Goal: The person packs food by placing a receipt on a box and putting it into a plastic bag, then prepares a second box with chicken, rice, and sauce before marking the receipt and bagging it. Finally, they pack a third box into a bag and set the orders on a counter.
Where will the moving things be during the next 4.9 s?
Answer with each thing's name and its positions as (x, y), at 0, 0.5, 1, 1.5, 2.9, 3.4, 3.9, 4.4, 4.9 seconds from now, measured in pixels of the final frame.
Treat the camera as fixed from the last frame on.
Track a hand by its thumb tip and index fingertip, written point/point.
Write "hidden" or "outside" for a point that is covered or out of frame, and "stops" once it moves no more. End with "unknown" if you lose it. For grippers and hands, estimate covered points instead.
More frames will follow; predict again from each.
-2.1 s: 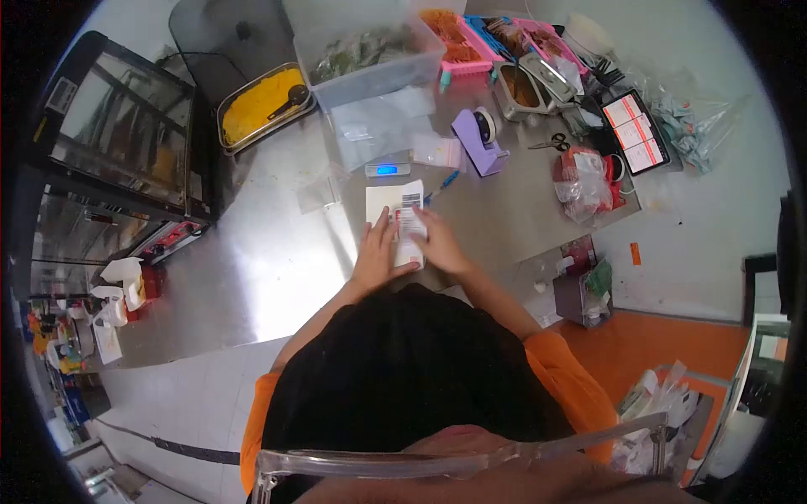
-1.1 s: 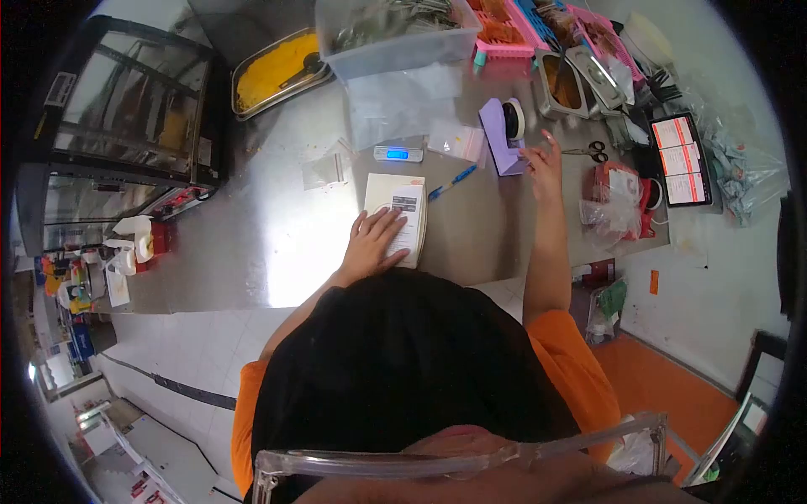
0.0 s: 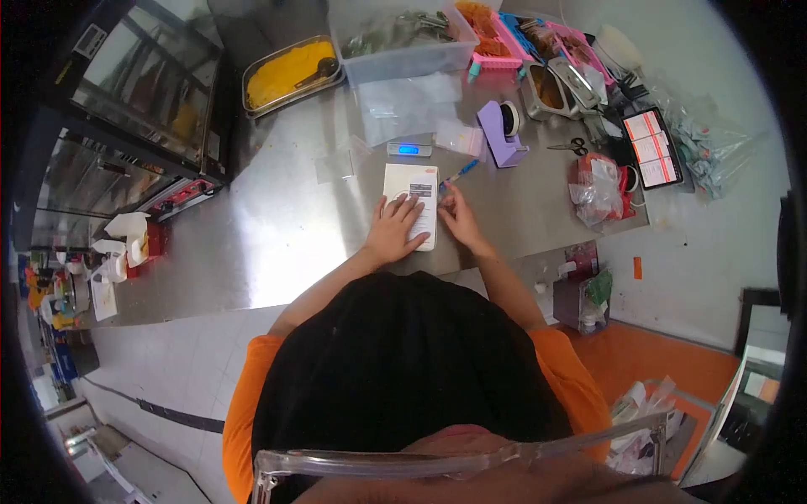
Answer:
white printed receipt: (422, 210) (420, 215) (385, 201) (409, 203) hidden hidden (406, 208) stops
clear plastic bag: hidden hidden (680, 214) (672, 211) (654, 228) (638, 205) (648, 219) (641, 190) (589, 171)
left hand: (425, 235)/(420, 205) (426, 236)/(418, 206) (429, 232)/(425, 208) (527, 206)/(530, 193) (619, 207)/(633, 199) (522, 163)/(523, 144) (621, 218)/(616, 213) (601, 185)/(591, 194) (561, 201)/(558, 197)
right hand: (441, 207)/(448, 182) (418, 189)/(429, 153) (637, 249)/(637, 248) (669, 220)/(669, 214) (631, 208)/(630, 203) (666, 211)/(645, 198) (622, 204)/(615, 217) (638, 170)/(641, 152) (626, 148)/(630, 138)

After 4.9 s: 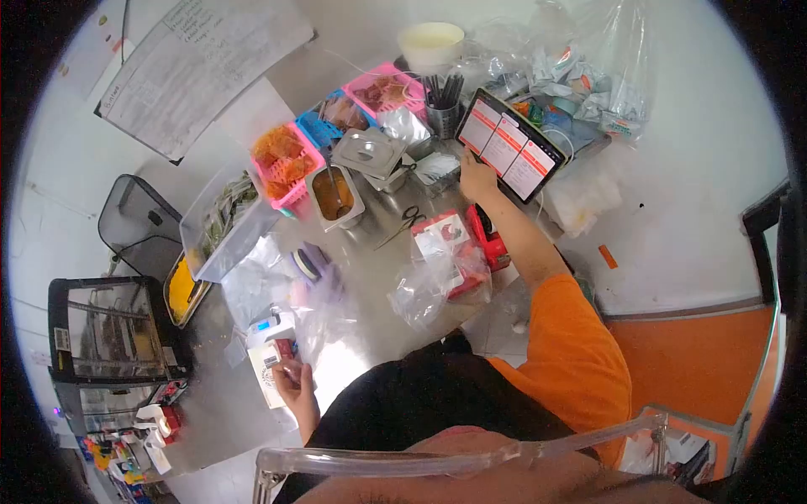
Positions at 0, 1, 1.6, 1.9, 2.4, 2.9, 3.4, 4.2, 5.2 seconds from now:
clear plastic bag: (325, 321) (342, 326) (343, 327) (345, 327) (345, 328) (344, 336) (322, 346) (342, 382) (331, 373)
left hand: (309, 367)/(295, 372) (313, 370)/(298, 375) (313, 369)/(299, 373) (314, 367)/(299, 374) (315, 370)/(299, 374) (346, 373)/(329, 364) (278, 383)/(272, 372) (306, 411)/(308, 400) (281, 391)/(250, 382)
right hand: (468, 176)/(468, 158) (468, 174)/(469, 153) (473, 160)/(477, 145) (468, 166)/(470, 151) (468, 166)/(469, 154) (364, 326)/(340, 284) (368, 324)/(358, 309) (392, 328)/(385, 302) (351, 323)/(370, 319)

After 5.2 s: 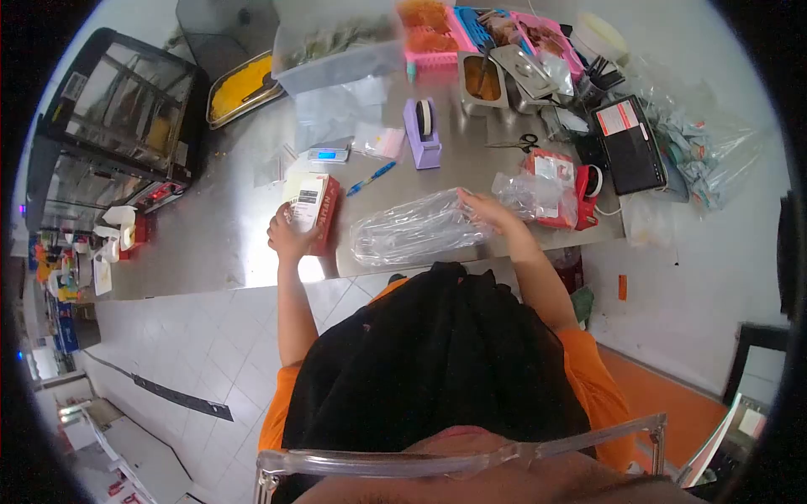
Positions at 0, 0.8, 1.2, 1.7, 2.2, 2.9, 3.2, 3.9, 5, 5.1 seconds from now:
cream and red takeaway box: (311, 212) (427, 215) (420, 216) (420, 205) (427, 204) (427, 204) (427, 204) (423, 211) (446, 214) (446, 222)
white printed receipt: (305, 207) (427, 223) (425, 223) (430, 216) (435, 210) (435, 210) (435, 210) (433, 219) (456, 222) (456, 221)
clear plastic bag: (416, 228) (423, 216) (425, 209) (412, 210) (421, 202) (419, 201) (422, 202) (428, 204) (427, 214) (436, 221)
left hand: (318, 229)/(286, 204) (405, 248)/(401, 188) (389, 253)/(357, 196) (370, 232)/(339, 215) (365, 212)/(356, 201) (383, 233)/(370, 233) (393, 257)/(397, 260) (336, 199)/(338, 199) (461, 244)/(449, 205) (467, 228)/(454, 199)
right hand: (458, 190)/(461, 201) (472, 234)/(473, 228) (427, 250)/(405, 211) (429, 221)/(412, 199) (566, 72)/(572, 67) (591, 64)/(595, 62) (421, 242)/(412, 237) (516, 175)/(514, 176) (364, 278)/(349, 230) (362, 311)/(344, 283)

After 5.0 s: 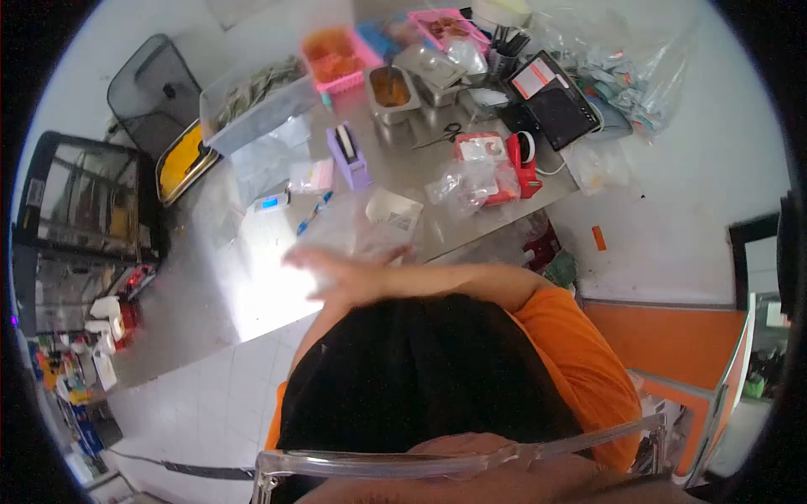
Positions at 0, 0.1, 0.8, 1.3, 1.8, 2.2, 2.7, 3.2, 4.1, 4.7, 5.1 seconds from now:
clear plastic bag: (363, 229) (375, 233) (408, 205) (381, 223) (374, 217) (366, 220) (382, 213) (363, 224) (363, 226) (366, 224) (386, 203)
left hand: (402, 247)/(382, 215) (404, 230)/(387, 208) (379, 173)/(372, 159) (368, 232)/(362, 226) (372, 220)/(367, 221) (370, 231)/(364, 226) (370, 228)/(368, 224) (368, 233)/(365, 223) (374, 229)/(376, 223) (375, 230)/(374, 221) (388, 206)/(381, 200)
right hand: (311, 303)/(286, 263) (321, 333)/(303, 314) (438, 201)/(414, 219) (492, 95)/(492, 94) (506, 83)/(506, 84) (495, 98)/(494, 97) (389, 237)/(390, 232) (391, 233)/(391, 231) (391, 217)/(392, 209) (391, 221)/(390, 221) (524, 188)/(523, 189)

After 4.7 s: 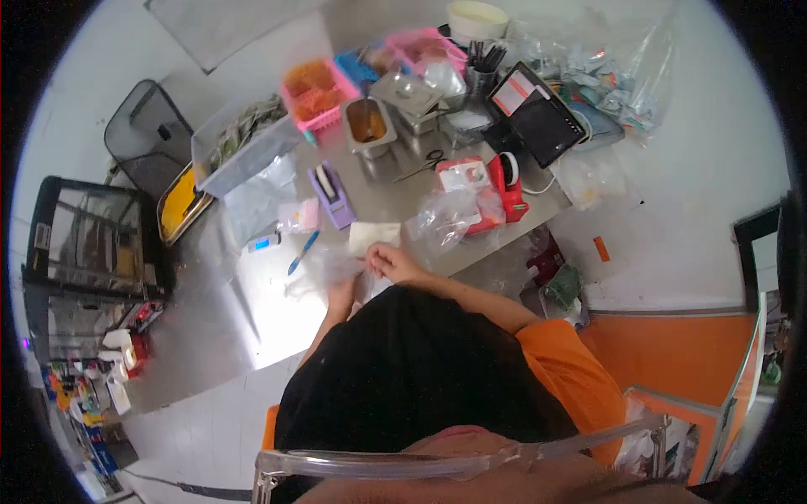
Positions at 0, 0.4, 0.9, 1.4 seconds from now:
clear plastic bag: (347, 265) (368, 241) hidden hidden
left hand: (357, 269)/(356, 260) (369, 244)/(363, 238) (412, 184)/(399, 175) (432, 168)/(421, 157)
right hand: (370, 261)/(369, 261) (498, 220)/(497, 221) (764, 322)/(773, 331) (738, 346)/(742, 351)

